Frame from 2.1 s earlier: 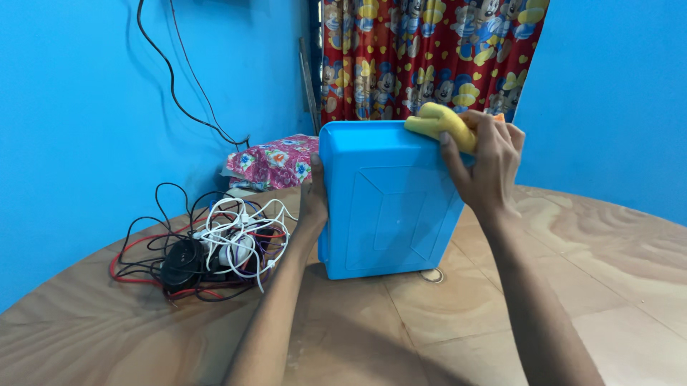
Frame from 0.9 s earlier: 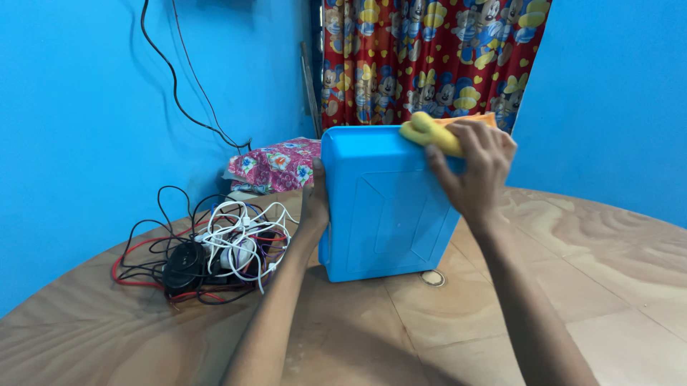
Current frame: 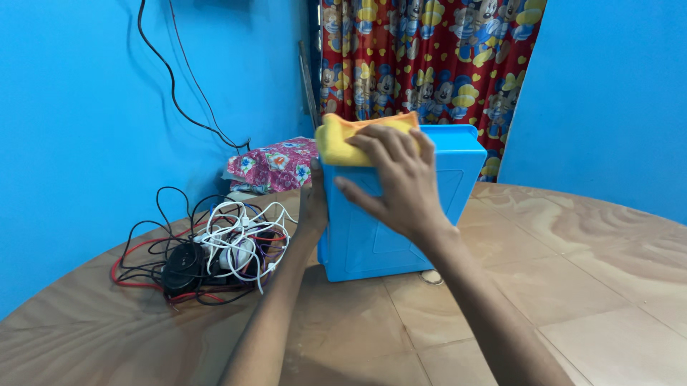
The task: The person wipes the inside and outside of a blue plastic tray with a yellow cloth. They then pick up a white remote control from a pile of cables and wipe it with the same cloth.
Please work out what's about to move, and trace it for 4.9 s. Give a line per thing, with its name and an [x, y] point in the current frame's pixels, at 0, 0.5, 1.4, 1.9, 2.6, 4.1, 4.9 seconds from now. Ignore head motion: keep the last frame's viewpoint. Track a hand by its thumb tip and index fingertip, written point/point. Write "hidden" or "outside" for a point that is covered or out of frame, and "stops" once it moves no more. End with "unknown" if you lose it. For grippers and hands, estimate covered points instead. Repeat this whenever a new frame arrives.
yellow cloth with orange edge: [363, 138] [451, 131] [404, 135] [440, 136] [411, 137] [454, 136] [379, 138]
left hand: [312, 166]/[345, 177] [312, 164]/[336, 198] [313, 165]/[343, 195] [312, 166]/[341, 198] [311, 166]/[339, 198] [312, 166]/[336, 201] [312, 168]/[342, 195]
right hand: [341, 180]/[357, 140] [459, 133]/[455, 133] [405, 145]/[405, 136] [438, 139]/[433, 134] [416, 142]/[412, 139] [469, 135]/[454, 134] [370, 158]/[375, 135]

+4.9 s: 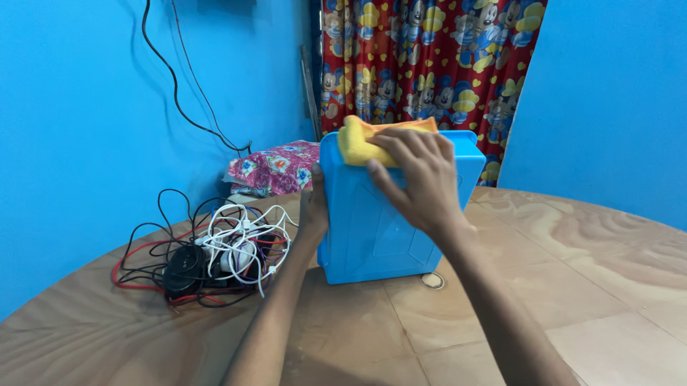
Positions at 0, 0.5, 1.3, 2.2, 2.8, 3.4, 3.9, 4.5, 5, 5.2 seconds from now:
yellow cloth with orange edge: [381, 140] [451, 139] [446, 140] [440, 129] [372, 149] [335, 175] [408, 167] [397, 167] [385, 168] [443, 166]
left hand: [313, 169]/[343, 197] [315, 167]/[337, 205] [380, 121]/[369, 131] [408, 108]/[390, 145] [325, 162]/[346, 188] [307, 173]/[318, 169] [308, 158]/[313, 194] stops
right hand: [372, 161]/[376, 137] [456, 146]/[451, 138] [442, 149]/[442, 139] [419, 157]/[436, 128] [370, 179]/[373, 145] [327, 208]/[327, 173] [410, 164]/[412, 166] [385, 183]/[394, 168] [369, 192]/[377, 170] [434, 169]/[440, 166]

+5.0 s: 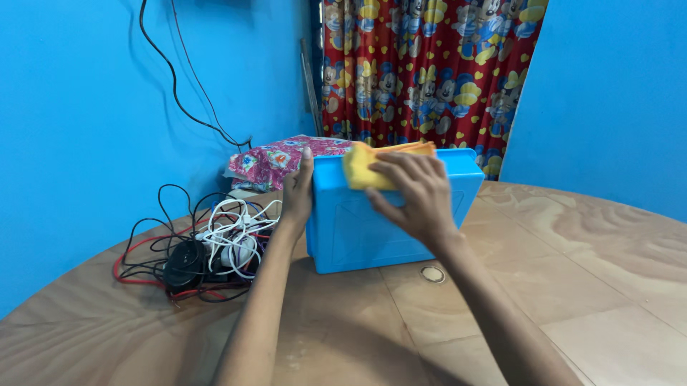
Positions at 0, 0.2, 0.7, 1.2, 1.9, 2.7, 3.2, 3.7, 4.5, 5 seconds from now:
yellow cloth with orange edge: [384, 164] [442, 162] [399, 164] [369, 167] [442, 160] [420, 161] [437, 164] [359, 169] [446, 156] [390, 156]
left hand: [305, 153]/[314, 189] [306, 155]/[312, 192] [306, 154]/[316, 189] [308, 152]/[321, 186] [309, 156]/[312, 194] [310, 156]/[312, 194] [310, 157]/[313, 195] [306, 156]/[322, 189] [337, 214]/[307, 181] [329, 181]/[311, 174]
right hand: [368, 189]/[376, 166] [434, 165]/[439, 162] [377, 188]/[393, 162] [351, 198]/[355, 165] [416, 172]/[435, 159] [408, 183]/[418, 158] [417, 180]/[432, 160] [348, 199]/[352, 167] [429, 177]/[442, 151] [381, 183]/[379, 152]

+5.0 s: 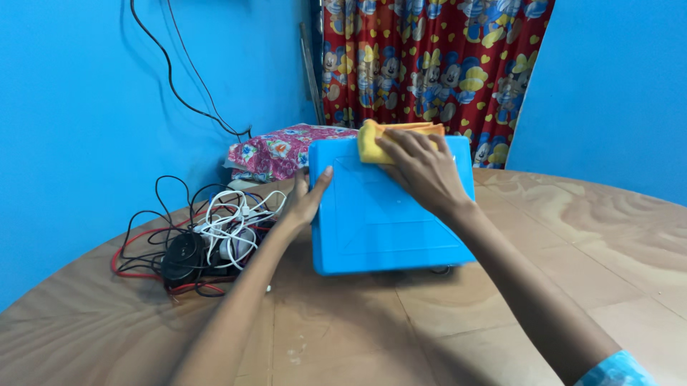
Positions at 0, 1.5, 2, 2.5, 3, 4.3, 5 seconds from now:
blue plastic tray: [393, 206] [398, 237] [397, 234] [400, 234] [395, 235] [396, 236] [403, 237]
yellow cloth with orange edge: [394, 142] [357, 220] [356, 232] [357, 221] [345, 191] [360, 224] [351, 189]
left hand: [331, 168]/[313, 162] [330, 208]/[336, 196] [327, 212]/[333, 195] [319, 203]/[329, 195] [310, 201]/[331, 200] stops
right hand: [385, 170]/[382, 138] [353, 222]/[355, 214] [339, 245]/[333, 220] [336, 241]/[334, 218] [324, 208]/[323, 189] [342, 248]/[335, 222] [330, 203]/[328, 186]

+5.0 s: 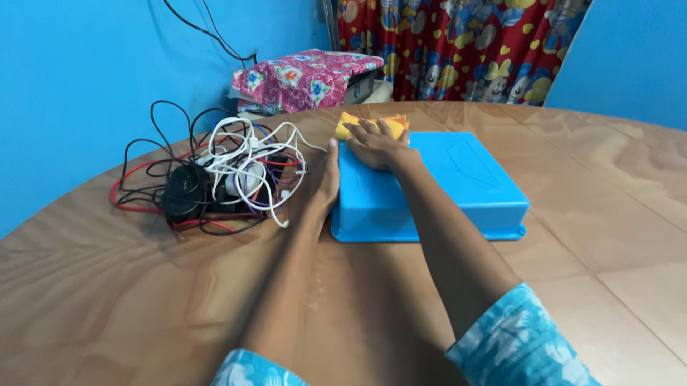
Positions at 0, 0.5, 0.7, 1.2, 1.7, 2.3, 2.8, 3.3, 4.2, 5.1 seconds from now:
yellow cloth with orange edge: [371, 128] [378, 139] [387, 155] [407, 183] [402, 152] [397, 128] [419, 168] [417, 155] [430, 163] [452, 131]
left hand: [330, 141]/[353, 143] [334, 141]/[342, 154] [340, 146]/[348, 149] [347, 154]/[346, 142] [349, 159]/[344, 140] stops
right hand: [348, 142]/[346, 123] [359, 158]/[353, 137] [366, 177]/[360, 152] [388, 214]/[377, 182] [379, 175]/[375, 149] [372, 147]/[371, 125] [409, 198]/[396, 167] [402, 177]/[391, 153] [422, 193]/[407, 163] [436, 147]/[431, 129]

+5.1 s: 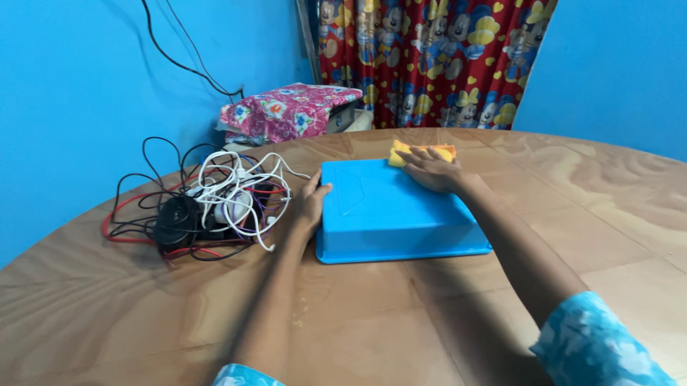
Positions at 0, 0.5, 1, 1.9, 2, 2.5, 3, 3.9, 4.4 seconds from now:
yellow cloth with orange edge: [421, 154] [432, 174] [453, 206] [342, 226] [349, 226] [447, 218] [465, 214] [432, 163] [375, 164]
right hand: [407, 170]/[401, 154] [424, 197]/[408, 181] [462, 232]/[437, 204] [346, 258]/[319, 226] [353, 258]/[328, 224] [450, 249]/[430, 214] [465, 235]/[458, 198] [441, 164]/[445, 158] [373, 155]/[377, 148]

